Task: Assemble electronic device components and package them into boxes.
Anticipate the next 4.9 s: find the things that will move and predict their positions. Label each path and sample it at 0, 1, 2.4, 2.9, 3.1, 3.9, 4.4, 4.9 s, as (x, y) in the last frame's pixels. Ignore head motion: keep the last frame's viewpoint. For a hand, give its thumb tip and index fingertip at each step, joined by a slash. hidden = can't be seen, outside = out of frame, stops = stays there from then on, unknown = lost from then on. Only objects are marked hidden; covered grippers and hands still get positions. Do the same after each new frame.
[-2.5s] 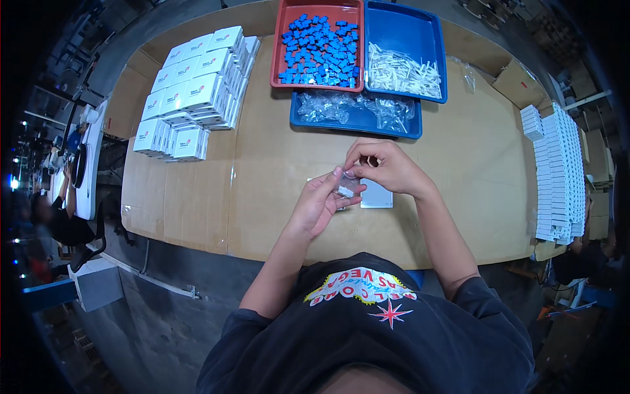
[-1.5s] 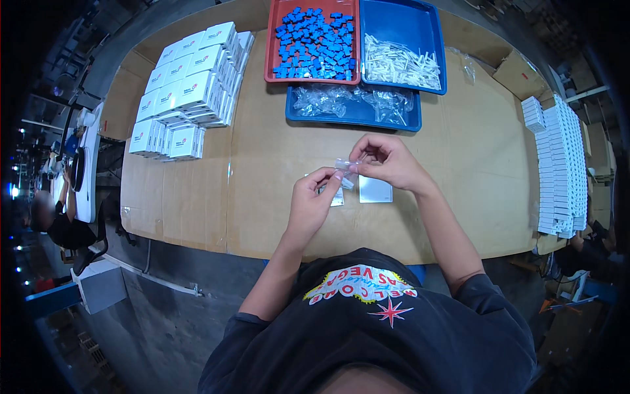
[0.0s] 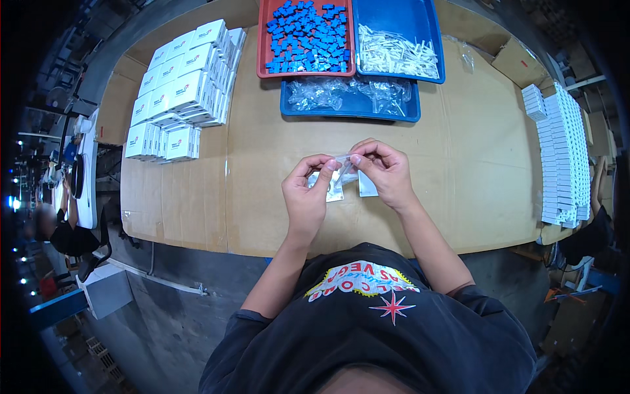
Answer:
small clear plastic bag of parts: (344, 169) (345, 169) (351, 176) (348, 174) (351, 173) (336, 171) (333, 174) (325, 178)
left hand: (331, 163)/(332, 159) (341, 167)/(340, 163) (333, 171)/(340, 171) (337, 175)/(333, 165) (339, 177)/(338, 163) (331, 181)/(329, 165) (328, 180)/(328, 167) (319, 185)/(319, 171)
right hand: (354, 159)/(352, 155) (348, 164)/(346, 160) (364, 172)/(358, 173) (347, 186)/(348, 166) (345, 181)/(345, 159) (344, 175)/(340, 161) (341, 176)/(338, 162) (337, 179)/(334, 170)

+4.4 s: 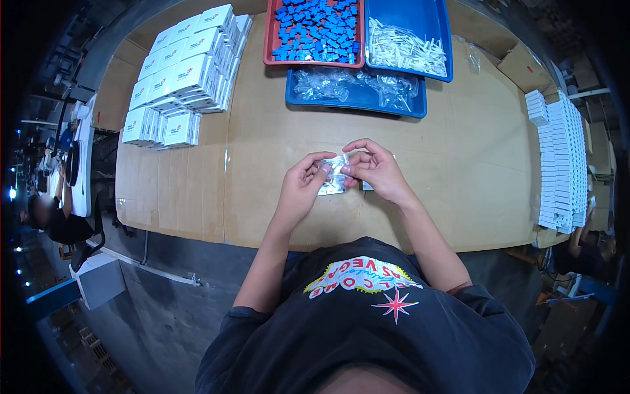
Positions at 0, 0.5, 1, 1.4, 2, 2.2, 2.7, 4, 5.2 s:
small clear plastic bag of parts: (337, 165) (327, 170) (327, 178) (330, 179) stops
small blue connector: hidden hidden hidden hidden hidden hidden hidden (376, 8) (398, 91)
left hand: (331, 172)/(332, 159) (322, 176)/(322, 162) (318, 182)/(318, 177) (318, 188)/(321, 180) (325, 198)/(322, 184) (327, 197)/(323, 183) (330, 198)/(311, 163) stops
right hand: (345, 168)/(342, 154) (340, 172)/(337, 162) (338, 182)/(339, 177) (342, 184)/(341, 178) (345, 182)/(343, 178) (349, 182)/(347, 177) (370, 116)/(366, 108) (383, 14)/(389, 6) (412, 101)/(399, 81)

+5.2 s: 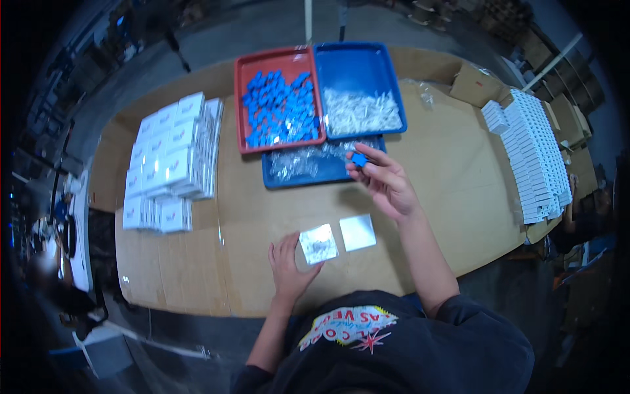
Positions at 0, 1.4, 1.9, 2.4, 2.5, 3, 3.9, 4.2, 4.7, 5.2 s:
small clear plastic bag of parts: (319, 245) (319, 245) (319, 245) (319, 239) (317, 240) (302, 249) (329, 254) (336, 254) stops
white square device base: (318, 244) (315, 244) (319, 239) (319, 236) (318, 238) (303, 249) (332, 255) (338, 255) stops
white square device lid with logo: (357, 232) (357, 232) (354, 230) (360, 227) (359, 222) (356, 222) (370, 199) (361, 220) (339, 233) (335, 245)
small blue connector: (359, 159) (309, 231) (313, 224) (312, 222) (312, 223) (316, 246) (349, 258) (356, 260) stops
left hand: (321, 262)/(299, 236) (324, 260)/(301, 231) (321, 260)/(297, 231) (323, 262)/(303, 233) (323, 261)/(302, 232) (286, 248)/(281, 229) (306, 242)/(344, 237) (311, 240)/(350, 235) stops
right hand: (372, 165)/(359, 149) (314, 242)/(309, 233) (353, 241)/(345, 225) (371, 230)/(370, 226) (373, 219)/(372, 220) (352, 234)/(361, 206) (392, 179)/(361, 173) (371, 201)/(344, 200) (345, 233)/(329, 228) (338, 247)/(323, 241)

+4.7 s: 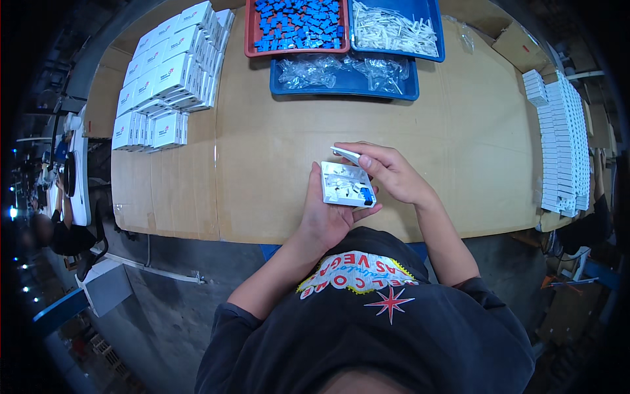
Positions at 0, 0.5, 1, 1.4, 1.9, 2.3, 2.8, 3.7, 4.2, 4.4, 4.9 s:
white square device base: (348, 185) (347, 188) (349, 188) (348, 186) (345, 188) (336, 193) (341, 183) (335, 162) (352, 163) (352, 161) (349, 170)
white square device lid with logo: (349, 156) (343, 170) (344, 167) (341, 166) (340, 174) (338, 186) (341, 180) (335, 164) (350, 171) (352, 169) (350, 178)
small blue connector: (366, 195) (366, 197) (369, 197) (367, 196) (365, 196) hidden hidden hidden (359, 152) (337, 157) (330, 176)
left hand: (315, 164)/(359, 163) (316, 164)/(358, 162) (321, 165)/(357, 161) (321, 164)/(356, 159) (318, 166)/(351, 161) (307, 167)/(344, 163) (325, 156)/(347, 154) (319, 153)/(330, 137) (342, 177)/(329, 141) (341, 176)/(336, 146) (340, 188)/(336, 162)
right hand: (357, 157)/(339, 149) (346, 173)/(330, 164) (348, 170)/(330, 166) (343, 164)/(330, 167) (337, 173)/(324, 170) (335, 195)/(321, 172) (347, 174)/(332, 147) (350, 166)/(350, 144) (354, 175)/(360, 137) (354, 174)/(358, 136) (359, 187)/(358, 159)

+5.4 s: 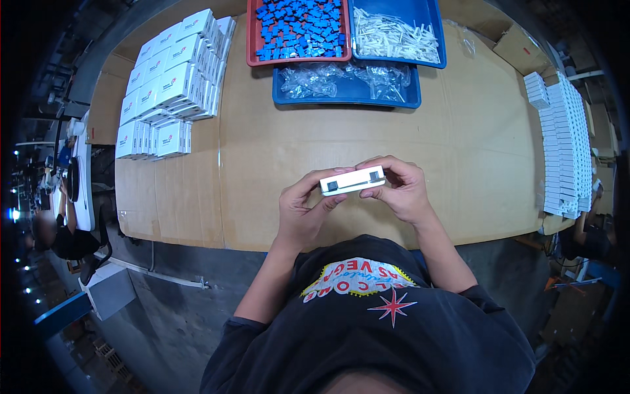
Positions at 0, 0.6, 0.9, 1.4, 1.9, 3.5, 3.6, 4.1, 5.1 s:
white square device base: (352, 179) (346, 178) (349, 188) (343, 191) (340, 180) (338, 173) (341, 176) (342, 177) (351, 179)
white square device lid with logo: (353, 188) (347, 186) (351, 194) (345, 197) (343, 188) (338, 176) (341, 181) (342, 181) (351, 187)
small blue connector: (332, 185) (337, 182) (357, 182) hidden hidden hidden hidden hidden (331, 183)
left hand: (344, 199)/(339, 172) (340, 196)/(336, 172) (345, 199)/(341, 176) (348, 200)/(344, 180) (345, 192)/(336, 170) (335, 176)/(328, 158) (339, 180)/(335, 163) (338, 181)/(328, 152) (342, 189)/(341, 170)
right hand: (361, 194)/(360, 171) (358, 190)/(357, 156) (349, 201)/(342, 175) (352, 196)/(350, 177) (357, 184)/(354, 164) (350, 181)/(348, 162) (355, 182)/(353, 161) (353, 185)/(354, 153) (361, 188)/(359, 169)

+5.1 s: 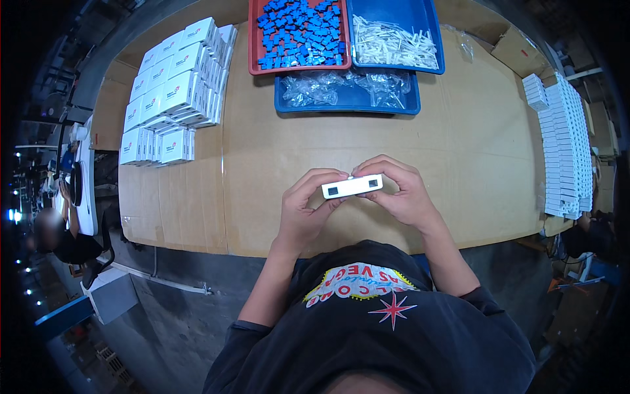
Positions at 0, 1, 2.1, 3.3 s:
white square device base: (352, 185) (355, 180) (404, 162) (538, 116)
white square device lid with logo: (352, 193) (350, 190) (395, 163) (533, 115)
small blue connector: (333, 190) (347, 165) (395, 145) hidden
left hand: (344, 196)/(342, 177) (336, 191)/(321, 162) (380, 216)/(358, 156) (361, 192)/(360, 173)
right hand: (362, 194)/(360, 176) (360, 200)/(366, 176) (382, 173)/(401, 138) (533, 106)/(548, 123)

